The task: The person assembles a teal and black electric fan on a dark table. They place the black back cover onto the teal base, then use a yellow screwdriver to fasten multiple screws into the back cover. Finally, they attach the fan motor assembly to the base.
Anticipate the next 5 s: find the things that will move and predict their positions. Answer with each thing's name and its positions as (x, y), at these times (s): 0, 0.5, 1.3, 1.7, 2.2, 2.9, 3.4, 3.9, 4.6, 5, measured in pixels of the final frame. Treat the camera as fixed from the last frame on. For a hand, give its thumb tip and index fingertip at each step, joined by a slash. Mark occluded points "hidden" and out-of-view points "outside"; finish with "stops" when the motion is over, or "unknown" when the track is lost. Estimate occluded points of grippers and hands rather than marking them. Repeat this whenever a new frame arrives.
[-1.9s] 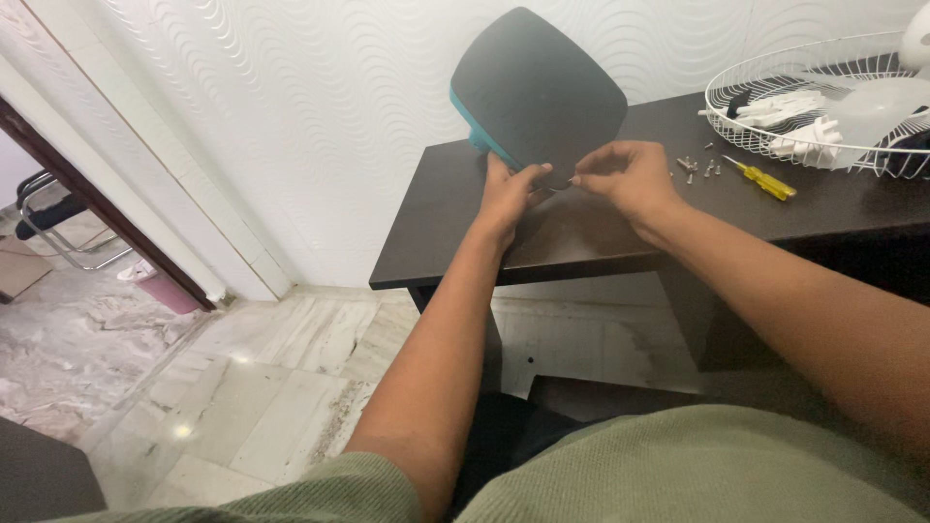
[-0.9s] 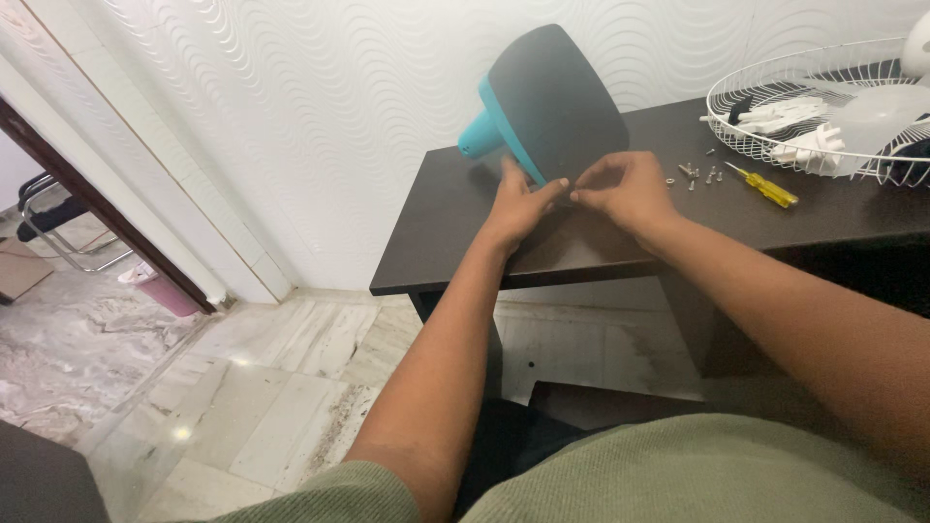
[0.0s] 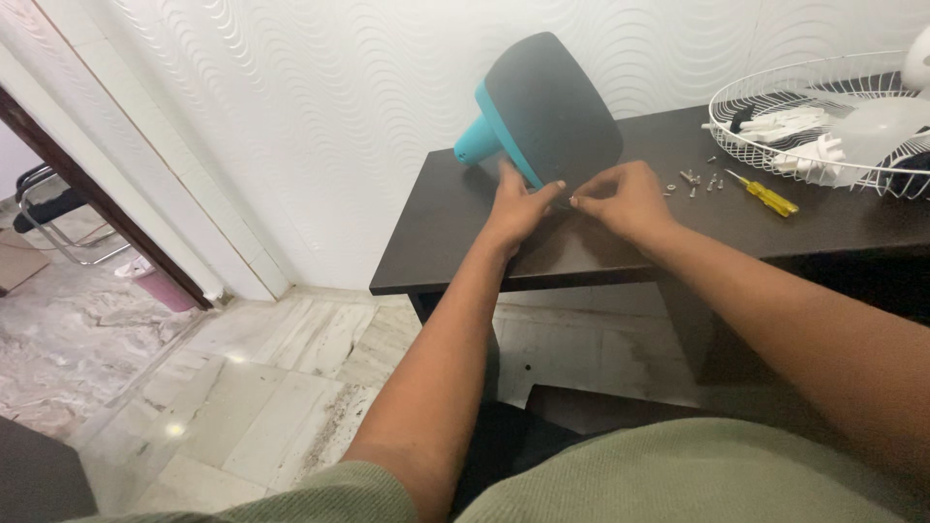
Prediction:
yellow screwdriver: (764, 193) (764, 193) (680, 165) (635, 187) (627, 192) (625, 194) (617, 191) (611, 193) stops
right hand: (576, 200)/(583, 194) (603, 205)/(608, 191) (691, 173)/(676, 165) (628, 195)/(617, 184) (625, 201)/(614, 188) (620, 198)/(615, 190) (604, 201)/(621, 184) (601, 200)/(624, 181) (610, 209)/(612, 178) (593, 207)/(613, 180)

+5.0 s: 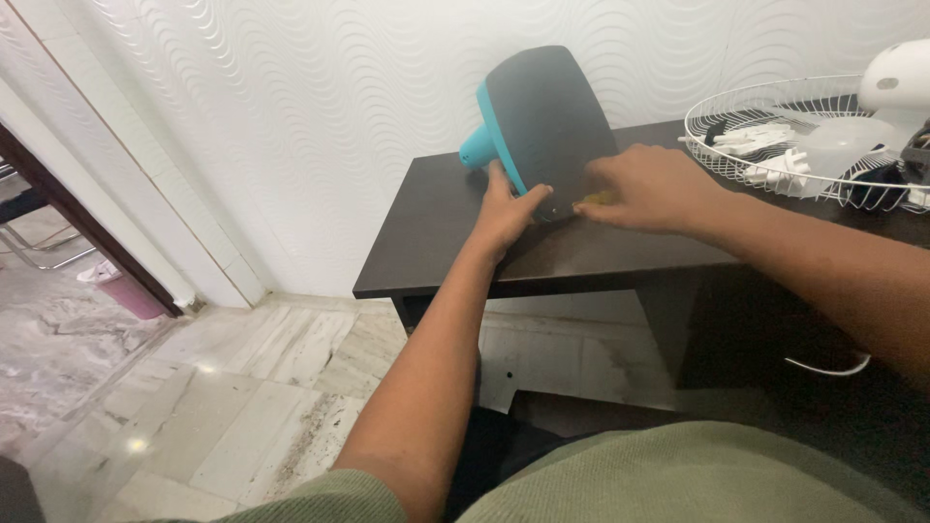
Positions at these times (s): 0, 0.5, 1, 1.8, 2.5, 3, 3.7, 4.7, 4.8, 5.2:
right hand: (582, 213)/(601, 188) (584, 212)/(603, 191) (583, 211)/(608, 193) (591, 220)/(594, 187) (594, 217)/(595, 196) (585, 217)/(593, 198) (586, 227)/(583, 192) (577, 226)/(604, 211) (575, 225)/(605, 213) (581, 228)/(590, 216)

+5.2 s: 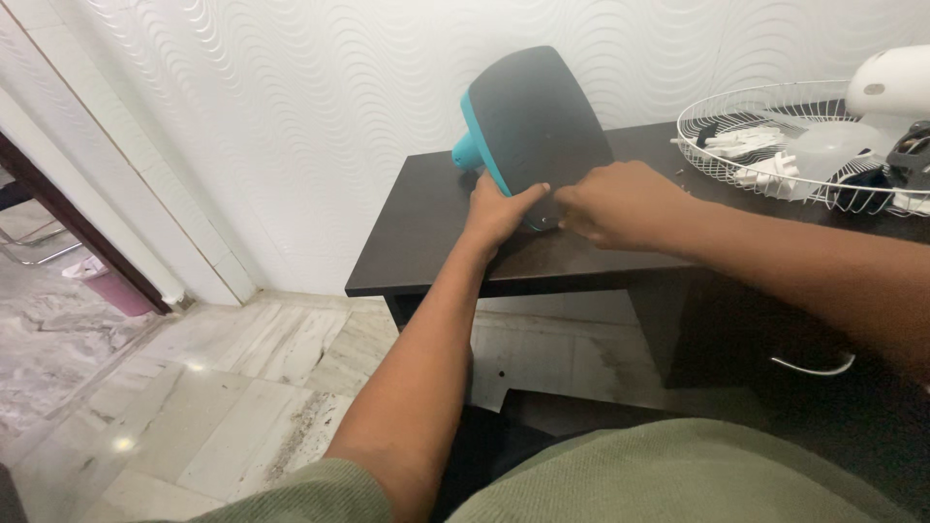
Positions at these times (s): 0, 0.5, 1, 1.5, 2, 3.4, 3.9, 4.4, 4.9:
yellow screwdriver: hidden hidden hidden hidden (619, 225) (688, 226) stops
small silver screw: (542, 219) (541, 219) (542, 221) (546, 222) (547, 221) hidden (481, 175) stops
small silver screw: hidden hidden hidden hidden hidden (656, 195) (611, 197) (573, 217) (582, 208)
left hand: (543, 188)/(519, 168) (543, 188)/(522, 171) (542, 189)/(520, 170) (545, 187)/(521, 168) (549, 186)/(526, 165) (522, 179)/(468, 150) (509, 166)/(473, 158) (518, 168)/(508, 173) (522, 169)/(512, 169)
right hand: (571, 227)/(580, 215) (563, 221)/(573, 212) (573, 226)/(578, 217) (564, 222)/(570, 214) (595, 230)/(598, 223) (662, 203)/(668, 195) (615, 202)/(623, 185) (580, 222)/(574, 209) (587, 209)/(584, 204)

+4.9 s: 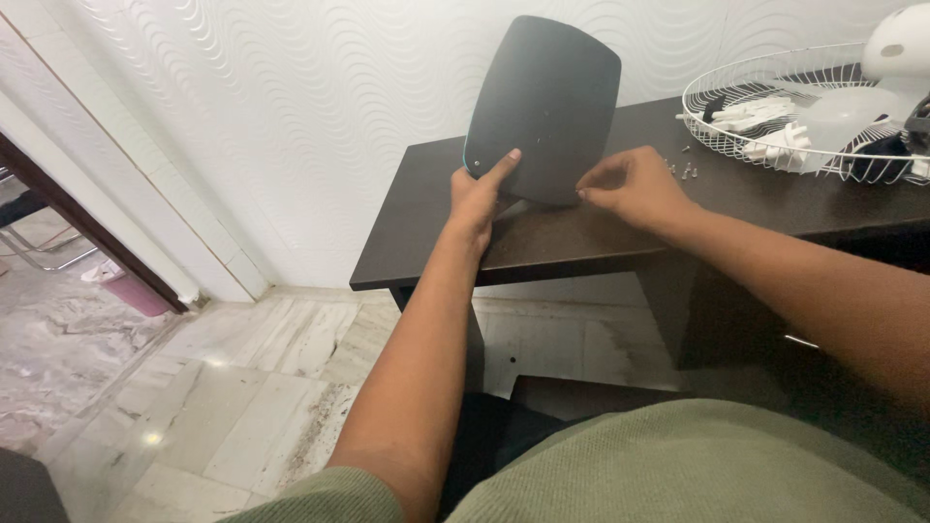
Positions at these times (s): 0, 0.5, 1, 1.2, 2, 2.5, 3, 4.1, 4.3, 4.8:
teal and black fan base: (542, 112) (543, 111) (544, 113) (543, 112) (545, 111) (517, 110) stops
yellow screwdriver: (689, 206) (689, 206) (689, 206) (689, 206) (689, 206) (642, 198) (619, 174) (609, 183) (607, 186) (599, 193)
small silver screw: (580, 192) (577, 196) (577, 196) (578, 195) (577, 199) (560, 187) stops
left hand: (517, 154)/(508, 155) (519, 152)/(504, 155) (528, 159)/(516, 155) (532, 163)/(512, 156) (532, 158)/(513, 151) (512, 156)/(483, 153) (511, 155)/(491, 148) stops
right hand: (585, 193)/(582, 188) (579, 199)/(578, 193) (579, 198)/(582, 189) (581, 199)/(581, 191) (579, 201)/(590, 195) (636, 211)/(654, 187) (613, 184)/(612, 165) (601, 195)/(592, 182) (594, 190)/(598, 178) (586, 197)/(589, 188)

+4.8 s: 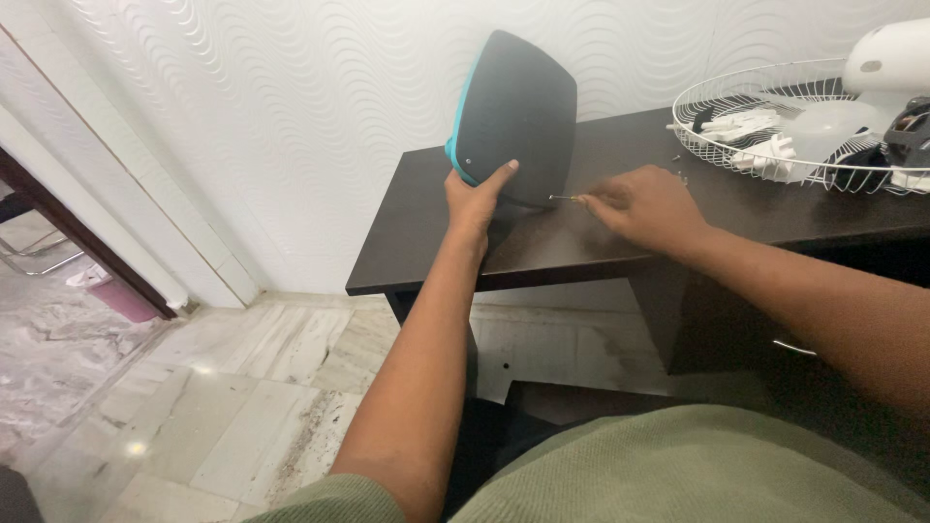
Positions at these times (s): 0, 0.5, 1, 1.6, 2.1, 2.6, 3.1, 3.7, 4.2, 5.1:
teal and black fan base: (513, 119) (514, 121) (515, 123) (520, 125) (525, 133) stops
yellow screwdriver: (596, 199) (593, 199) (588, 200) (582, 200) stops
small silver screw: (468, 161) (465, 153) (463, 146) (469, 135) (481, 115) (484, 113) stops
small silver screw: (551, 196) (546, 201) (541, 203) (537, 204) stops
left hand: (516, 165)/(491, 154) (513, 162)/(491, 154) (513, 161)/(491, 148) (523, 168)/(492, 150) (532, 177)/(496, 140) (528, 171)/(486, 137) stops
right hand: (583, 203)/(585, 194) (578, 205)/(594, 194) (579, 205)/(591, 193) (579, 202)/(587, 197) (576, 212)/(584, 205) (577, 210)/(595, 202) (575, 211)/(584, 200) (577, 220)/(587, 192) stops

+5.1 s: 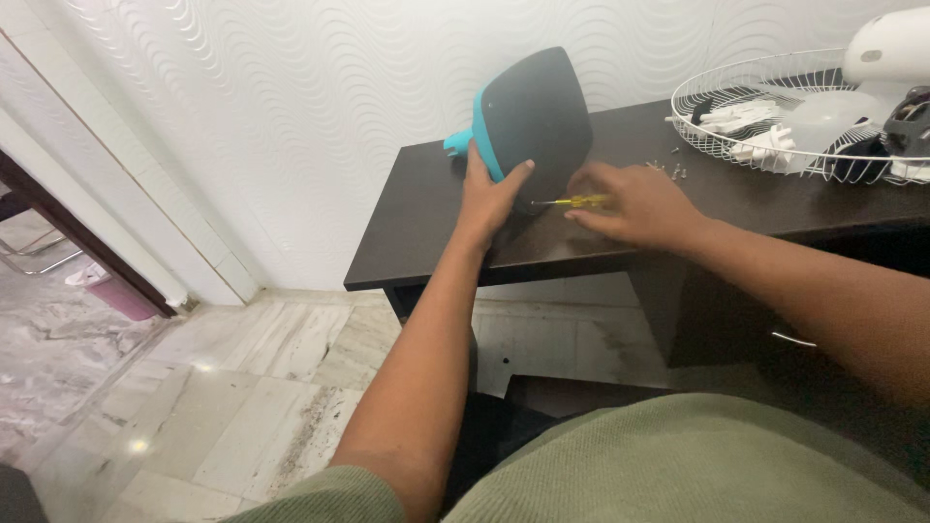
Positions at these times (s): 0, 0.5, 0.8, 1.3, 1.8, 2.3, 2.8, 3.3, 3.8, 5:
teal and black fan base: (529, 128) (532, 128) (530, 128) (531, 130) (532, 127) (532, 128) (529, 127) (531, 128) (470, 131) (480, 117)
yellow screwdriver: (580, 200) (571, 203) (579, 198) hidden hidden hidden (565, 203) (663, 201) (645, 198) (645, 198)
small silver screw: (490, 105) (490, 106) (488, 105) (489, 106) (485, 104) (487, 103) (485, 106) (490, 88) (409, 73) (436, 39)
small silver screw: (533, 202) (530, 205) (530, 203) (529, 205) (527, 203) (526, 203) (527, 204) (518, 197) (408, 187) (414, 158)
left hand: (529, 163)/(487, 128) (530, 167)/(494, 132) (531, 168)/(490, 131) (531, 169)/(490, 134) (527, 167)/(497, 138) (526, 165)/(497, 135) (526, 167)/(488, 135) (520, 156)/(481, 139) (423, 143)/(380, 170) (445, 138)/(404, 152)
right hand: (573, 216)/(580, 190) (567, 212)/(572, 200) (559, 211)/(568, 196) (561, 216)/(556, 203) (553, 200)/(562, 197) (554, 194)/(563, 204) (552, 205)/(564, 209) (661, 210)/(652, 194) (637, 185)/(644, 181) (637, 187)/(642, 184)

